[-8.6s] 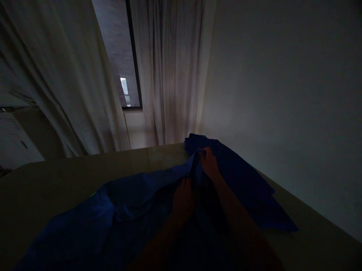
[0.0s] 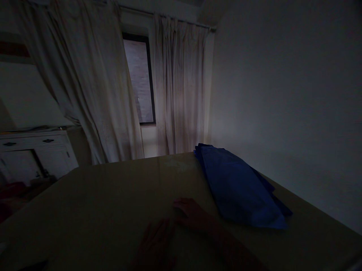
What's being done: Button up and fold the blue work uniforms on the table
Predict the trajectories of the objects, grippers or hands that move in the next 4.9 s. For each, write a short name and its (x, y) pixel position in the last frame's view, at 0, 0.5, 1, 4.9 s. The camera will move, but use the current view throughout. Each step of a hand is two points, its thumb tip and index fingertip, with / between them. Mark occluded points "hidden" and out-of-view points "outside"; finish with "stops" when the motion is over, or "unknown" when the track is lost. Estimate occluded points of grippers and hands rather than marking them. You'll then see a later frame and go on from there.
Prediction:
right hand: (176, 218)/(174, 201) (224, 181)/(222, 181) (222, 177)/(222, 177) (222, 183)/(225, 178)

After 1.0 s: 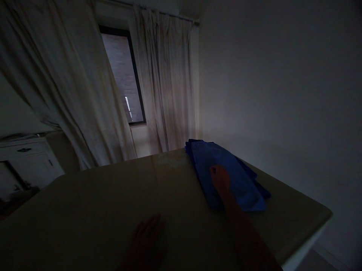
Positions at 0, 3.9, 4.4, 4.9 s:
light blue work shirt with reflective stripes: (225, 175) hidden (57, 233) hidden
royal blue work shirt: hidden (218, 162) (199, 165) hidden
right hand: (210, 170)/(211, 169) (211, 175)/(214, 170) (181, 183)/(181, 188) (196, 168)/(193, 165)

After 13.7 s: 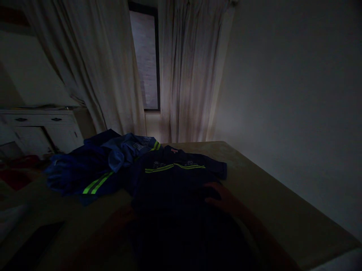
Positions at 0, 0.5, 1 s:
right hand: (207, 201)/(204, 187) outside/(227, 259) (190, 207)/(186, 201)

